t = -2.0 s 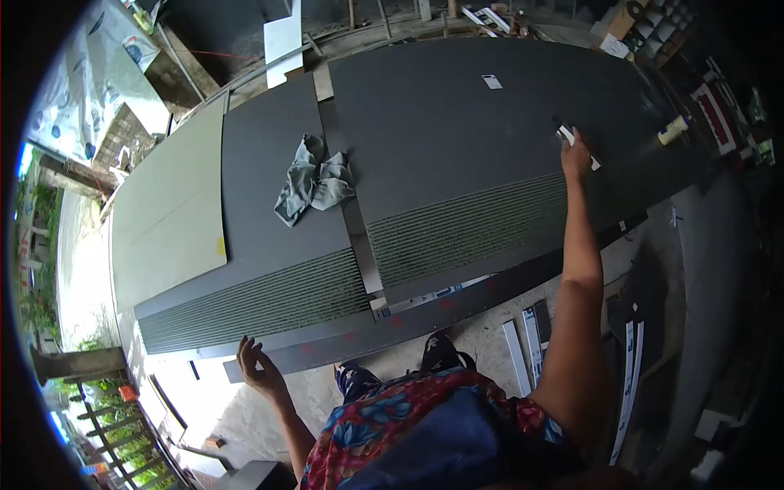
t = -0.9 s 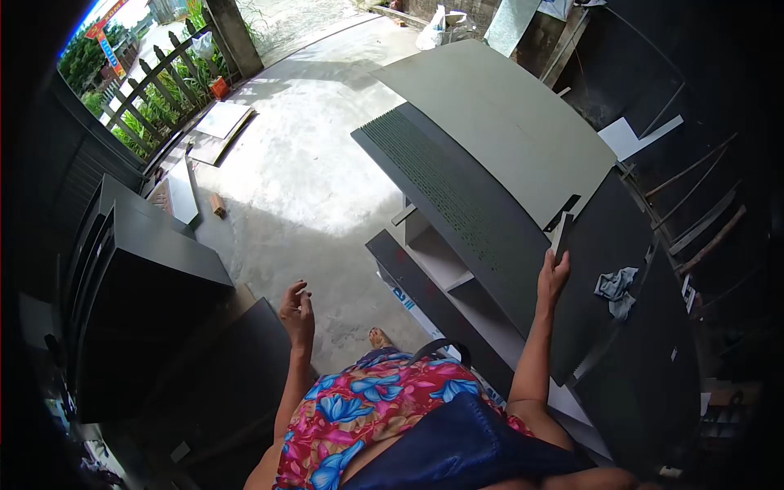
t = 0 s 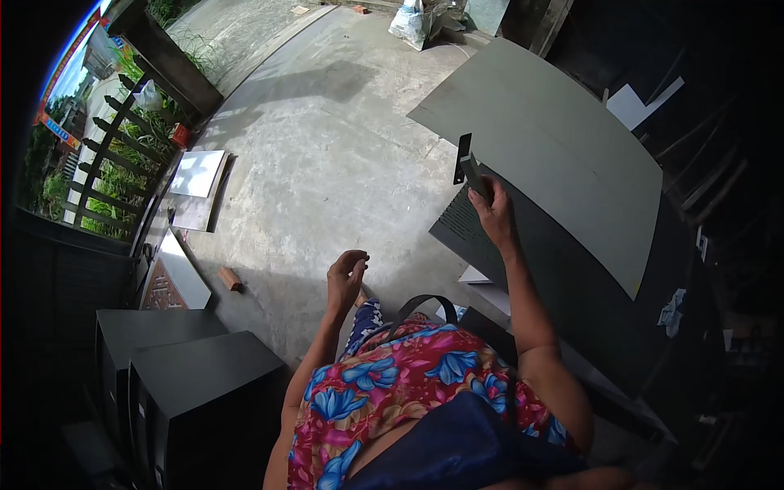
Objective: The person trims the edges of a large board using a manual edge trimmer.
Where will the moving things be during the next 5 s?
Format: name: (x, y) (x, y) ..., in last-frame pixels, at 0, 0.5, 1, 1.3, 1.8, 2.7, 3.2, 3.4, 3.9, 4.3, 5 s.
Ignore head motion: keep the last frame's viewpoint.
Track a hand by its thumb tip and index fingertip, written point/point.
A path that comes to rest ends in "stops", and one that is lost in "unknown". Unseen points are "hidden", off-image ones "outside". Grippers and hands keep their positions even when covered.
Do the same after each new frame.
green block edge trimmer with black blade: (473, 176) (387, 152) (414, 114) (423, 106) (439, 113) (436, 106) (429, 99) (434, 97) (449, 104) (455, 92) (452, 104)
left hand: (362, 259)/(365, 253) (367, 148)/(377, 151) (402, 109)/(407, 118) (406, 115)/(408, 120) (417, 125)/(421, 132) (421, 96)/(425, 103) (420, 94)/(421, 103) (419, 95)/(419, 104) (420, 124)/(421, 131) stops
right hand: (471, 192)/(477, 180) (383, 154)/(389, 147) (415, 106)/(408, 109) (423, 112)/(432, 97) (441, 118)/(444, 106) (435, 105)/(430, 115) (416, 103)/(434, 95) (423, 104)/(438, 94) (449, 113)/(448, 98) (455, 100)/(455, 87) (456, 91)/(455, 103)

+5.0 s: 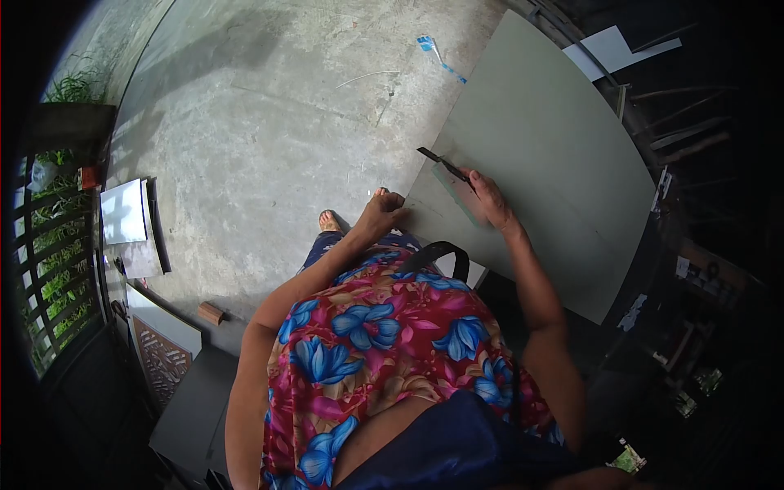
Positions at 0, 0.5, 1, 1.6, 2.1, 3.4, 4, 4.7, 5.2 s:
green block edge trimmer with black blade: (457, 191) (447, 199) (434, 200) (418, 197) (411, 186) (441, 132) (439, 131) (398, 161) (431, 177)
left hand: (407, 211)/(406, 213) (404, 199)/(389, 179) (408, 190)/(414, 186) (403, 187)/(403, 186) (392, 180)/(395, 178) (400, 194)/(399, 186) (409, 204)/(402, 195) (376, 160)/(365, 140) (417, 233)/(423, 218)
right hand: (466, 178)/(456, 172) (450, 202)/(443, 185) (437, 199)/(420, 184) (415, 215)/(419, 183) (443, 198)/(450, 175) (430, 150)/(440, 144) (435, 147)/(440, 136) (425, 174)/(434, 141) (434, 157)/(427, 149)

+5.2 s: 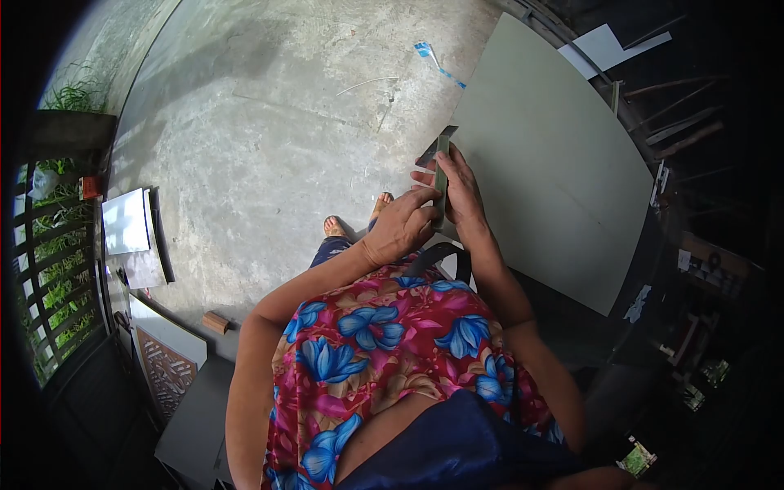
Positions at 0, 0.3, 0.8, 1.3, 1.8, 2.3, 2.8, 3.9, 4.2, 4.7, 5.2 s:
green block edge trimmer with black blade: (441, 170) (464, 181) (450, 193) (443, 205) (430, 194) (439, 189) (455, 187) (470, 170) (475, 168) (496, 124) (515, 87)
left hand: (430, 226)/(436, 210) (423, 232)/(431, 208) (424, 210)/(420, 194) (422, 198)/(423, 189) (415, 199)/(415, 202) (416, 192)/(418, 197) (418, 201)/(415, 201) (423, 205)/(422, 206) (425, 204)/(424, 210) (428, 212)/(425, 217) (430, 212)/(426, 220)
right hand: (444, 151)/(436, 145) (458, 167)/(471, 141) (441, 195)/(455, 160) (439, 203)/(431, 176) (419, 210)/(426, 173) (430, 208)/(439, 170) (451, 203)/(441, 171) (471, 191)/(452, 161) (475, 185)/(456, 156) (498, 143)/(477, 115) (515, 103)/(497, 79)

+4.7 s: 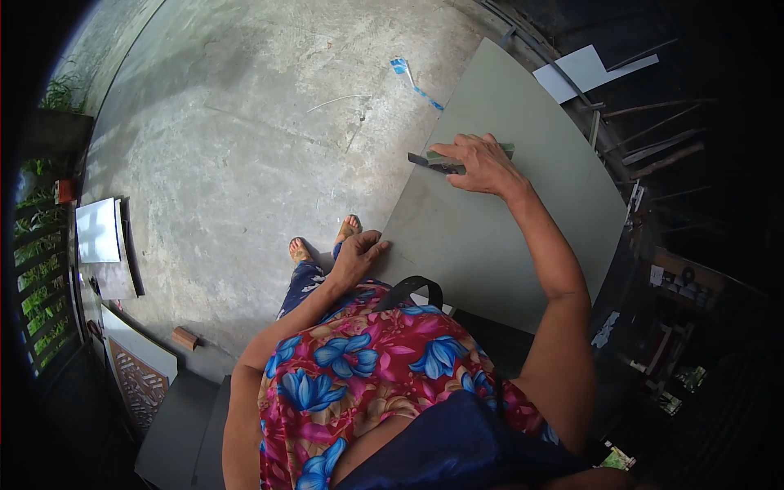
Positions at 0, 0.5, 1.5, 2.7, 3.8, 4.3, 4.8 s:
green block edge trimmer with black blade: (458, 156) (481, 116) (516, 50) (499, 66) (497, 75) (493, 87) (476, 133)
right hand: (459, 175)/(440, 146) (480, 132)/(464, 107) (504, 64)/(496, 43) (492, 69)/(491, 53) (500, 59)/(493, 63) (491, 68)/(486, 74) (477, 108)/(470, 112)

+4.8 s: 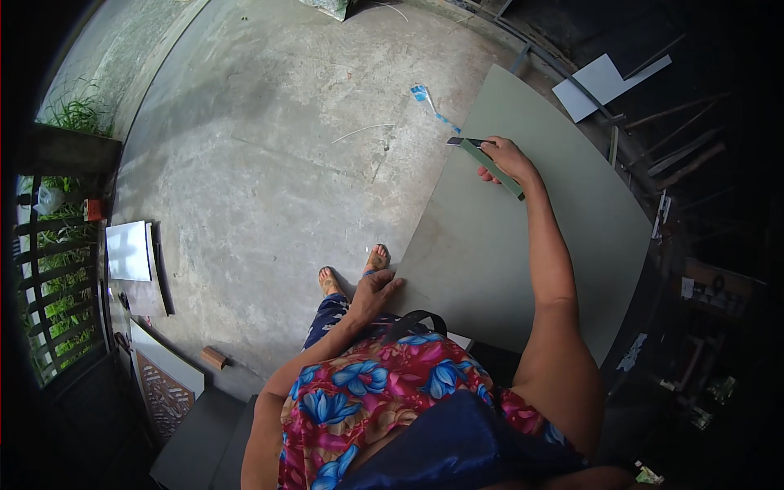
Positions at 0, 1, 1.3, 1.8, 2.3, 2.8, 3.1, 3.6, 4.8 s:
green block edge trimmer with black blade: (489, 167) (457, 231) (445, 265) (447, 259) (432, 290) (434, 290) (449, 249) (463, 205) (498, 82)
left hand: (400, 280)/(400, 285) (396, 281)/(406, 268) (397, 282)/(406, 268) (398, 291)/(407, 277) (396, 289)/(405, 277) (394, 289)/(404, 281) (393, 291)/(404, 283) (391, 292)/(396, 291) (387, 290)/(393, 287)
right hand: (487, 141)/(482, 144) (453, 213)/(450, 213) (440, 240)/(438, 241) (443, 240)/(443, 239) (430, 264)/(431, 260) (431, 264)/(431, 260) (448, 229)/(447, 231) (460, 179)/(461, 183) (496, 64)/(498, 70)

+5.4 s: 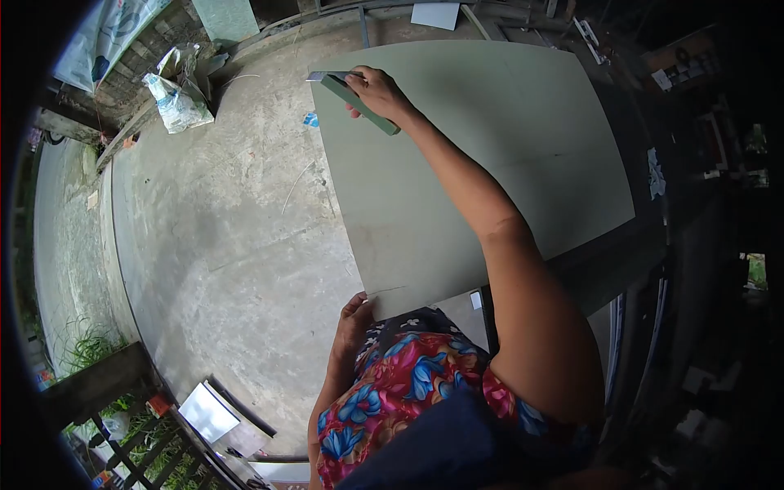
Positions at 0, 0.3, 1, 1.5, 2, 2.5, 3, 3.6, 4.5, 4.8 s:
green block edge trimmer with black blade: (358, 103) (471, 219) (611, 256) (621, 236) (618, 238) (590, 253) (549, 277) (505, 308) (451, 332) (473, 322)
left hand: (370, 303)/(377, 296) (373, 289)/(384, 286) (322, 262)/(313, 242) (308, 283)/(296, 254) (308, 275)/(296, 259) (321, 291)/(315, 256) (345, 264)/(352, 265) (349, 262)/(358, 260) (358, 266)/(364, 261) (360, 268)/(367, 262)
right hand: (351, 78)/(350, 85) (475, 192)/(463, 194) (626, 255)/(619, 246) (634, 232)/(625, 224) (630, 234)/(620, 228) (605, 246)/(595, 242) (567, 265)/(555, 263) (526, 295)/(512, 289) (475, 316)/(460, 310) (490, 310)/(475, 301)

